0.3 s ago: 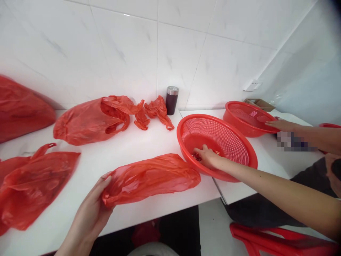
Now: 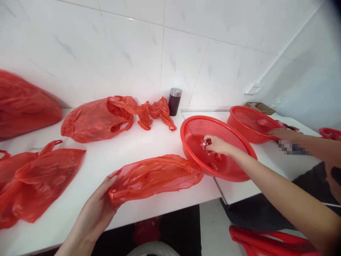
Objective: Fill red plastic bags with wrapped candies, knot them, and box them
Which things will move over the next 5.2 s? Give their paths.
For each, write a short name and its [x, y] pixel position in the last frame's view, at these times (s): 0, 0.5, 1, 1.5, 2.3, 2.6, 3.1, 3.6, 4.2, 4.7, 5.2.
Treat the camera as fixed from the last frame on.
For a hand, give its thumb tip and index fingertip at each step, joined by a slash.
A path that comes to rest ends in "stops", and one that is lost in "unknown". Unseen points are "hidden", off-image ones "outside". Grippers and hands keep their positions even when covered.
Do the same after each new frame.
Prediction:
red plastic bag: [155, 178] [156, 187] [161, 191] [162, 189] [155, 195] [153, 191] [125, 195] [115, 197] [118, 196] [136, 189] [140, 179]
handful of wrapped candies: [207, 146] [154, 183] [156, 184] [156, 184] [156, 184] [156, 184] hidden hidden hidden hidden hidden
red plastic colander: [217, 148] [217, 148] [217, 148] [217, 148] [261, 122] stops
left hand: [120, 177]/[123, 170] [128, 171]/[130, 167] [127, 189]/[131, 180] [123, 189]/[129, 181] [133, 211]/[135, 194] [109, 218]/[108, 215] unknown
right hand: [205, 149]/[204, 145] [163, 179]/[153, 179] [204, 158]/[209, 149] [194, 160]/[195, 166] [163, 181]/[158, 168] [192, 179]/[184, 176] [190, 118]/[185, 112] [92, 148]/[80, 133] [132, 156]/[122, 149] [140, 165]/[132, 156] [172, 151]/[173, 159]

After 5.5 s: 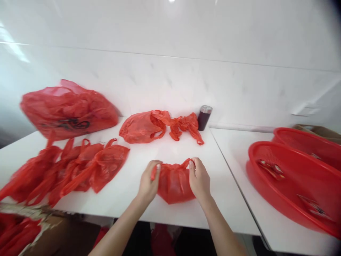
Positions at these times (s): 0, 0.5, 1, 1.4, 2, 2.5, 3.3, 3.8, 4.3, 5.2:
red plastic bag: [175, 183] [177, 178] [179, 175] [178, 176] [110, 203] hidden outside outside outside outside
knotted red bag of candies: [109, 164] [109, 164] [109, 164] [109, 164] [109, 164] [109, 164] [109, 164] [109, 164] [109, 164] outside
left hand: [158, 164]/[163, 165] [163, 164]/[165, 166] [157, 167]/[159, 169] [155, 156]/[159, 152] [126, 172]/[130, 165] outside outside unknown
right hand: [193, 162]/[190, 165] [195, 161]/[195, 163] [203, 163]/[200, 165] [204, 161]/[202, 164] [200, 166]/[205, 163] [112, 197]/[114, 188] [66, 221]/[51, 221] [65, 221]/[44, 223] [64, 221]/[39, 224] [67, 221]/[41, 223]

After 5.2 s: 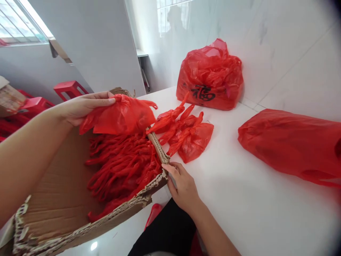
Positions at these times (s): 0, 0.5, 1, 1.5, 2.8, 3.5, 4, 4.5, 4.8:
knotted red bag of candies: [194, 141] [194, 141] [194, 141] [197, 144] [123, 121] [119, 119] [119, 119] [119, 119] hidden
knotted red bag of candies: [178, 130] [178, 130] [178, 130] [178, 130] [178, 130] [178, 130] [178, 130] [182, 143] [152, 108]
left hand: [114, 102]/[115, 102] [118, 109]/[117, 109] [124, 95]/[122, 89] [196, 134]/[194, 133] [121, 114]/[122, 114] [153, 102]/[155, 100] [186, 121]/[184, 118] [186, 134]/[184, 129] [155, 99]/[161, 87]

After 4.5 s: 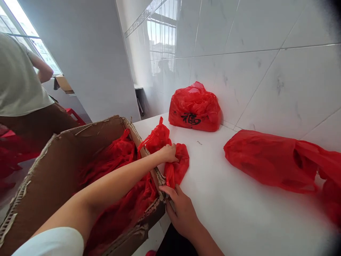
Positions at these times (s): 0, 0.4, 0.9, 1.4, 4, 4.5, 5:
knotted red bag of candies: [177, 164] [152, 134] [110, 152] [123, 143] [123, 143] [123, 143] hidden
knotted red bag of candies: [157, 139] [157, 139] [157, 139] [157, 139] hidden [129, 154] hidden
left hand: [180, 156]/[178, 150] [153, 126]/[157, 116] [119, 146]/[121, 141] unknown

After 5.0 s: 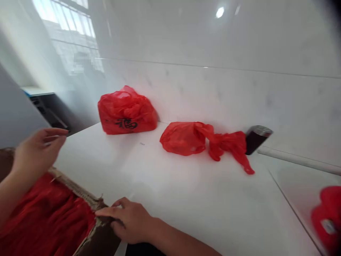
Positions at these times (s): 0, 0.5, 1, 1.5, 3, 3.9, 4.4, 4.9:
red plastic bag: [239, 146] [239, 146] [257, 150] [258, 211] [231, 207] outside outside outside
handful of wrapped candies: hidden outside outside outside outside outside outside [333, 207]
red plastic colander with sticker: [328, 220] [328, 220] [328, 220] [328, 220] [328, 220] [328, 220] outside outside
left hand: [78, 136]/[79, 132] [209, 179]/[213, 177] [209, 175]/[209, 171] [249, 206]/[245, 209] [191, 193]/[211, 192] [245, 221]/[234, 206] unknown
right hand: [115, 227]/[98, 214] [241, 165]/[235, 157] [279, 162]/[267, 156] [260, 226]/[248, 207] [290, 230]/[274, 208] outside [332, 226]/[338, 207] [296, 200]/[292, 193]

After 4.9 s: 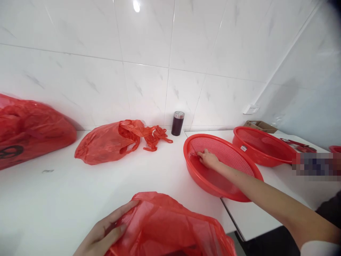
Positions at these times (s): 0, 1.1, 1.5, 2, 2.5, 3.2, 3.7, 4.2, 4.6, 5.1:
red plastic bag: [168, 228] [171, 218] [171, 220] [170, 223] [172, 226] [146, 226] [150, 226] [156, 219] [143, 211] [134, 195]
handful of wrapped candies: [201, 156] [169, 198] [165, 209] [165, 209] [165, 209] [165, 209] [165, 209] [165, 209] hidden hidden
pink and white wrapped candy: hidden hidden hidden hidden [196, 159] [150, 238] [150, 238] hidden hidden hidden
red plastic colander with sticker: [222, 167] [222, 167] [222, 167] [222, 167] [222, 167] [218, 165] [229, 172] stops
left hand: [127, 218]/[136, 202] [144, 203]/[143, 178] [130, 211]/[128, 187] [126, 210]/[114, 187] [118, 222]/[123, 208] [80, 220]/[84, 211] [94, 219]/[97, 210] unknown
right hand: [199, 158]/[198, 154] [173, 210]/[161, 206] [204, 191]/[198, 176] [201, 179]/[194, 168] [195, 159]/[194, 162] [202, 200]/[192, 190] [193, 208]/[185, 182] [205, 154]/[200, 146] [170, 144]/[164, 134] [145, 153]/[143, 151]

